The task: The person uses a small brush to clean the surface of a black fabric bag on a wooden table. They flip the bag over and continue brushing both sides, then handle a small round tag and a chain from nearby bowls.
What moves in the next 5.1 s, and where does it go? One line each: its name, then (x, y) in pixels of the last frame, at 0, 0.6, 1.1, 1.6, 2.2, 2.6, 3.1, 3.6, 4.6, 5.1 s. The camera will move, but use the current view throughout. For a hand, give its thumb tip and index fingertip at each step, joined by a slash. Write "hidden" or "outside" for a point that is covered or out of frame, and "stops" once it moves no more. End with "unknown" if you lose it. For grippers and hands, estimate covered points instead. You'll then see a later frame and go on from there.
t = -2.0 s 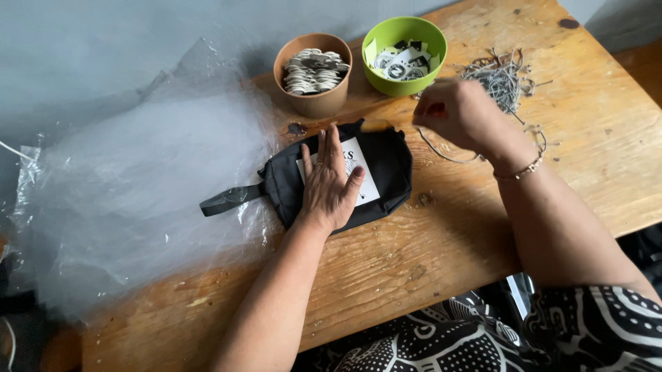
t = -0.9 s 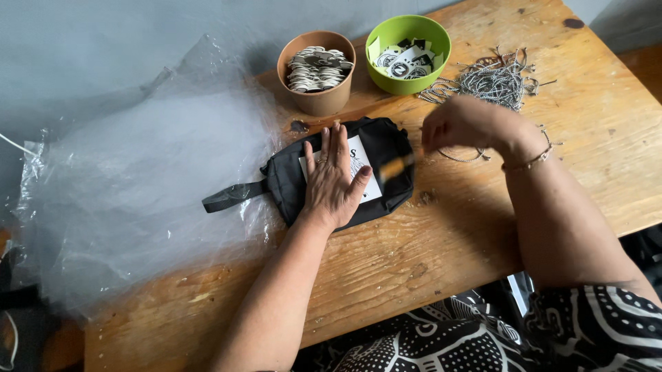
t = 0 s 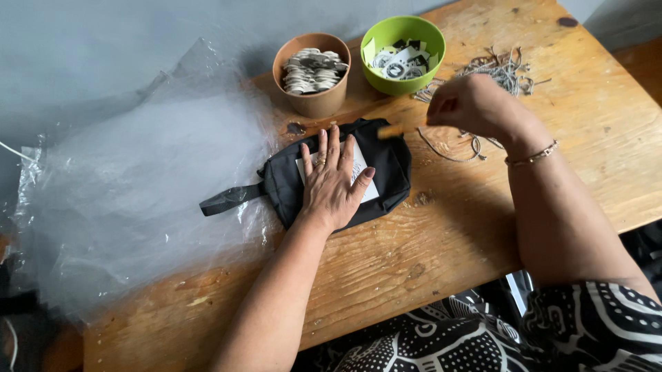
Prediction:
black fabric pouch with white printed patch: (337, 176) (338, 176) (339, 176) (363, 159) (372, 156) (371, 169) stops
orange toothbrush: (425, 123) (411, 109) (389, 131) (430, 93) (447, 133) (427, 150) (400, 137) (418, 126) (410, 128) (410, 129)
left hand: (373, 169)/(350, 137) (376, 170)/(350, 137) (382, 176)/(353, 136) (342, 153)/(302, 114) (331, 177)/(327, 174) (354, 169)/(326, 167) (374, 190)/(371, 167) (375, 193)/(358, 160) (377, 199)/(356, 166) (377, 200)/(354, 165)
right hand: (428, 125)/(429, 115) (398, 126)/(406, 112) (377, 149)/(382, 123) (419, 133)/(410, 112) (459, 167)/(437, 142) (429, 153)/(431, 152) (395, 138)/(392, 131) (422, 122)/(422, 117) (405, 129)/(407, 125) (413, 128)/(411, 123)

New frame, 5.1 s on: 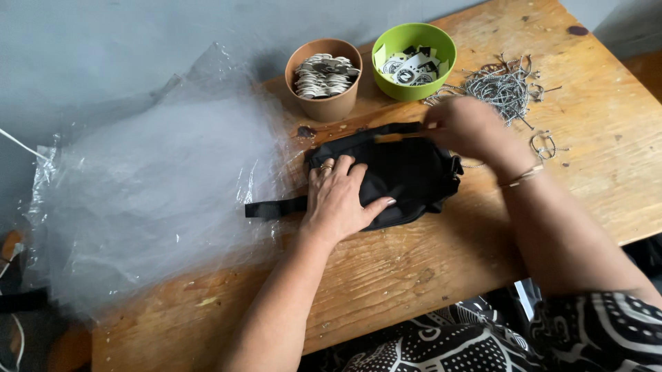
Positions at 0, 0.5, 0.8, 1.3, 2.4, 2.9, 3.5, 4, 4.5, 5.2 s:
black fabric pouch with white printed patch: (381, 177) (381, 175) (380, 176) (371, 178) stops
orange toothbrush: (421, 133) (377, 156) (444, 123) (398, 141) (413, 173) (395, 192) (398, 171) (422, 167) (449, 108) (430, 118)
left hand: (387, 203)/(364, 168) (394, 203)/(366, 170) (399, 199)/(356, 180) (382, 199)/(340, 155) (366, 171)/(337, 161) (368, 174)/(337, 160) (369, 173)/(338, 161) (370, 178)/(337, 159) (374, 186)/(334, 156) (376, 194)/(336, 160)
right hand: (423, 132)/(421, 127) (369, 160)/(369, 157) (450, 122)/(445, 117) (400, 144)/(391, 141) (424, 170)/(411, 168) (397, 190)/(393, 193) (400, 172)/(386, 175) (431, 159)/(420, 162) (451, 111)/(446, 107) (434, 120)/(428, 113)

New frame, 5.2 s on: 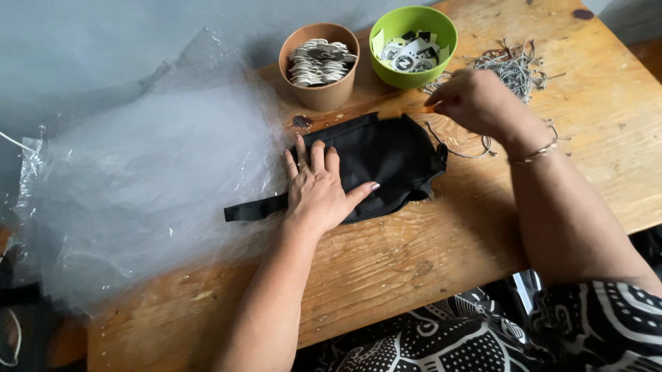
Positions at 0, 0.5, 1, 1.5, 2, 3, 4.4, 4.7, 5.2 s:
black fabric pouch with white printed patch: (365, 168) (367, 166) (370, 169) (373, 166) (356, 159) (356, 156) (386, 169) (373, 194) (376, 201)
orange toothbrush: (428, 107) (437, 95) (390, 132) (444, 108) (451, 125) stops
left hand: (373, 187)/(332, 151) (378, 188)/(322, 135) (379, 194)/(336, 138) (398, 229)/(367, 165) (361, 166)/(345, 175) (358, 161)/(346, 165) (330, 144)/(319, 134) (323, 161)/(312, 158) (332, 166)/(310, 166)
right hand: (433, 109)/(427, 102) (444, 93)/(438, 87) (390, 131)/(387, 128) (446, 115)/(441, 107) (435, 162)/(427, 134) (390, 173)/(409, 137) (420, 116)/(421, 113) (403, 149)/(411, 136) (387, 155)/(384, 139)

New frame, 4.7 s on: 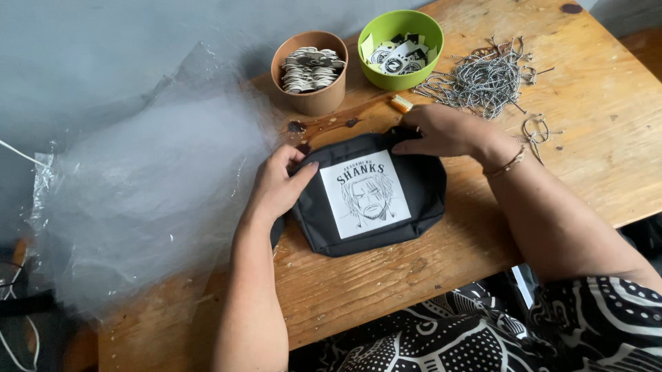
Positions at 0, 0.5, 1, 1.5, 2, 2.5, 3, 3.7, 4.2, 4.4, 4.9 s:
left hand: (317, 164)/(306, 161) (325, 169)/(305, 170) (396, 190)/(376, 153) (396, 192)/(376, 153) (396, 193)/(376, 153) (399, 191)/(373, 148) (402, 193)/(378, 149) (406, 196)/(385, 151) (406, 198)/(386, 153) (406, 197)/(385, 153) (373, 172)/(351, 139)
right hand: (394, 150)/(403, 137) (380, 156)/(376, 140) (395, 138)/(399, 129) (377, 142)/(387, 139) (379, 143)/(382, 141) (371, 145)/(372, 148) (373, 134)/(372, 141) (392, 128)/(380, 133) (400, 134)/(388, 138) (392, 139)/(388, 138) (381, 131)/(390, 108)

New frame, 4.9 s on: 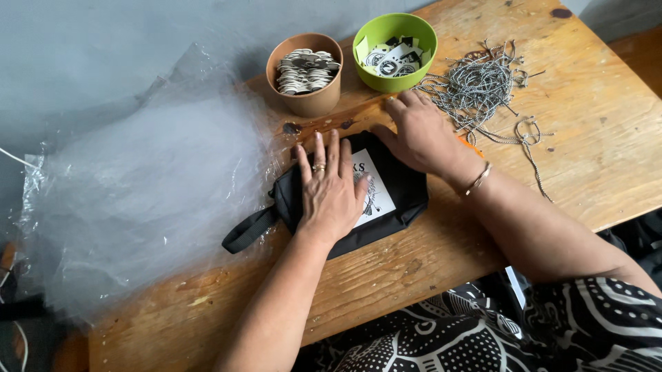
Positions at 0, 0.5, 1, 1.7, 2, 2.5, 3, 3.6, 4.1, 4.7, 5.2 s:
left hand: (369, 174)/(347, 140) (353, 178)/(340, 144) (348, 171)/(339, 140) (371, 140)/(364, 134) (369, 134)/(362, 136) stops
right hand: (376, 132)/(385, 111) (363, 156)/(365, 122) (380, 154)/(383, 134) (389, 151)/(387, 131) (387, 149)/(380, 127) (386, 152)/(378, 134) (379, 143)/(382, 133) (380, 146)/(380, 133) (381, 153)/(376, 136) (421, 109)/(421, 104) (382, 140)/(397, 137)

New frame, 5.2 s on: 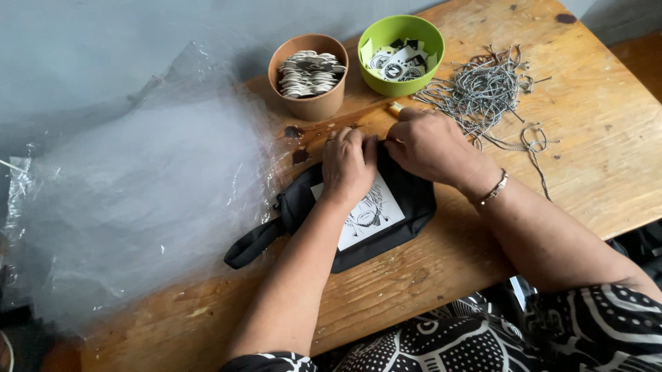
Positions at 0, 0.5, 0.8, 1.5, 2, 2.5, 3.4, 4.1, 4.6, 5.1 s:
black fabric pouch with white printed patch: (357, 206) (358, 205) (354, 206) (355, 207) (356, 206) (356, 207) (367, 210) (375, 217) (380, 203) (379, 208)
orange toothbrush: (437, 133) (437, 133) (436, 128) (410, 138) (433, 129) (398, 136) (403, 132) (424, 138) (437, 141) (437, 141)
left hand: (373, 140)/(365, 145) (378, 143)/(369, 144) (383, 152)/(371, 145) (367, 158)/(359, 152) (368, 155)/(363, 148) (363, 145)/(368, 133) (359, 174)/(358, 163) (380, 172)/(382, 163) (357, 180)/(337, 157) (356, 167)/(351, 161)
right hand: (386, 146)/(400, 142) (405, 134)/(405, 131) (414, 129)/(424, 122) (401, 141)/(398, 142) (426, 140)/(436, 141) (382, 155)/(389, 140) (387, 148)/(397, 139) (382, 165)/(374, 132) (388, 163)/(390, 149) (374, 176)/(382, 160)

